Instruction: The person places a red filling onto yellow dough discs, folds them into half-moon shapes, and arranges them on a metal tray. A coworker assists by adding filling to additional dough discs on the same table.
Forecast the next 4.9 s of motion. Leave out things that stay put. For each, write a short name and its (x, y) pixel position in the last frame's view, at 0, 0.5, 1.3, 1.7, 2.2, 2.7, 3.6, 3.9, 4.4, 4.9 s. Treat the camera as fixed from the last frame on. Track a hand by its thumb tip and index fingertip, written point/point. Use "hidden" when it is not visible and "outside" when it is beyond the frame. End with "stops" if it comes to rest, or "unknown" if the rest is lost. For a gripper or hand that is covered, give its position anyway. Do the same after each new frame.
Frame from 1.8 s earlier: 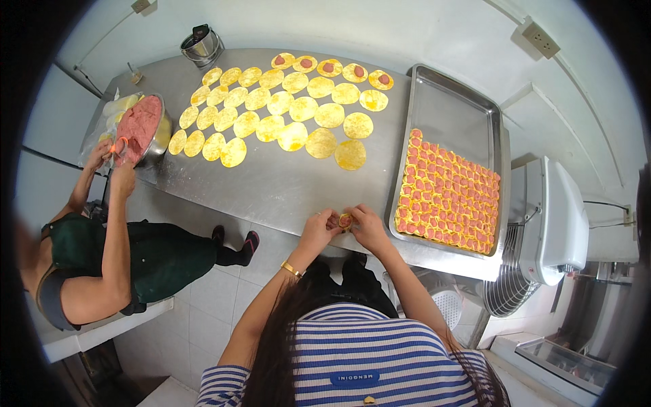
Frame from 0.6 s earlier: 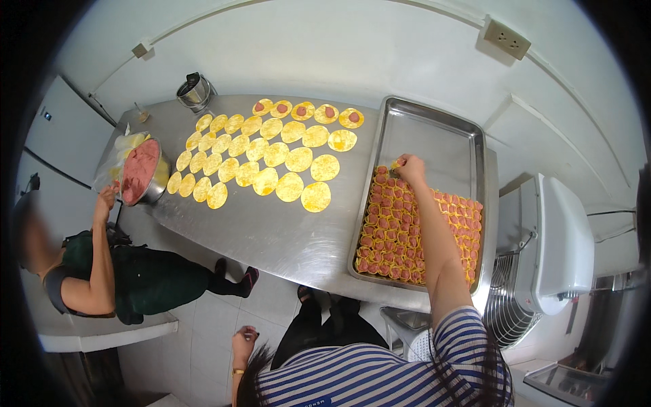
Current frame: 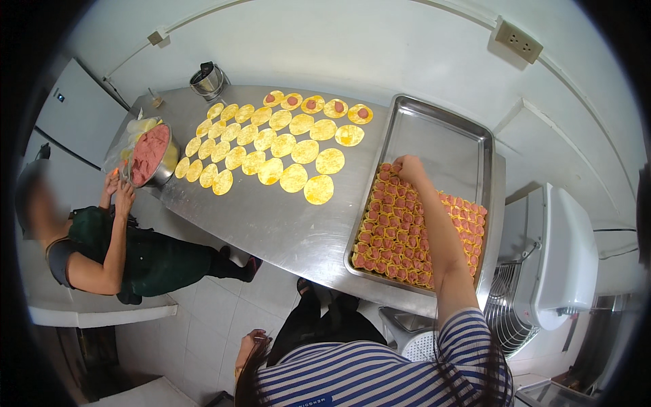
yellow dough wrapper with red filling: (273, 99) (273, 99) (273, 99) (273, 99) (273, 99) (275, 101) (293, 225) (301, 244) (308, 248) (302, 240)
left hand: (268, 341)/(263, 333) (270, 344)/(267, 335) (260, 333)/(259, 330) (254, 237)/(257, 232) (258, 111)/(260, 111) (265, 107)/(262, 109) (280, 225)/(289, 219) (291, 246)/(296, 239) (294, 244)/(298, 235) (297, 241)/(297, 238)
right hand: (399, 170)/(394, 166) (403, 169)/(393, 165) (390, 169)/(385, 163) (401, 175)/(394, 173) (439, 216)/(435, 202) (440, 274)/(441, 257) (307, 230)/(304, 225) (315, 246)/(313, 242) (309, 246)/(308, 238) (311, 249)/(313, 238)

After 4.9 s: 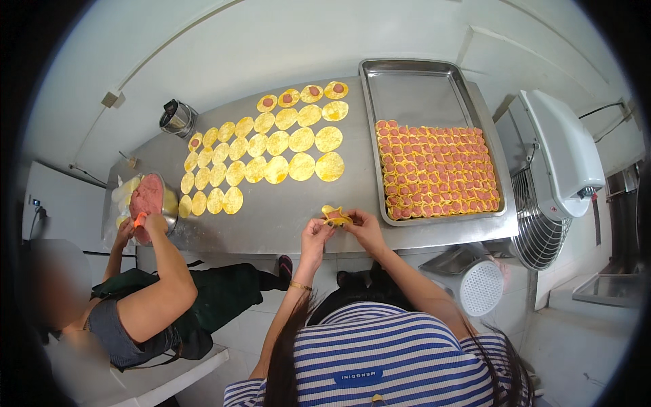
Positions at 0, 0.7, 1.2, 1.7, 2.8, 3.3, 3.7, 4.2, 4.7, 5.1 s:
yellow dough wrapper with red filling: (336, 216) (342, 229) (350, 227) (351, 227) (354, 225) (350, 225) (377, 175) (400, 122) stops
left hand: (328, 223)/(327, 221) (343, 235)/(340, 228) (354, 235)/(349, 225) (352, 234)/(346, 226) (355, 233)/(350, 225) (352, 232)/(347, 223) (329, 225)/(325, 224) (323, 229)/(319, 232) stops
right hand: (344, 225)/(341, 214) (356, 228)/(351, 219) (362, 228)/(355, 218) (362, 227)/(354, 219) (366, 230)/(359, 217) (366, 231)/(354, 220) (384, 184)/(377, 172) (402, 127)/(396, 122) (404, 132)/(396, 129) (406, 131)/(397, 130)

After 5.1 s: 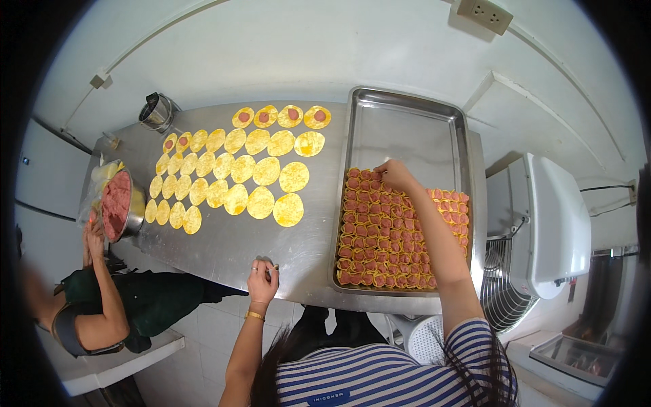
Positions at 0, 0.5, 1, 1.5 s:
left hand: (275, 268)/(270, 269) (241, 166)/(241, 165) (234, 127)/(230, 130) (231, 117)/(234, 118)

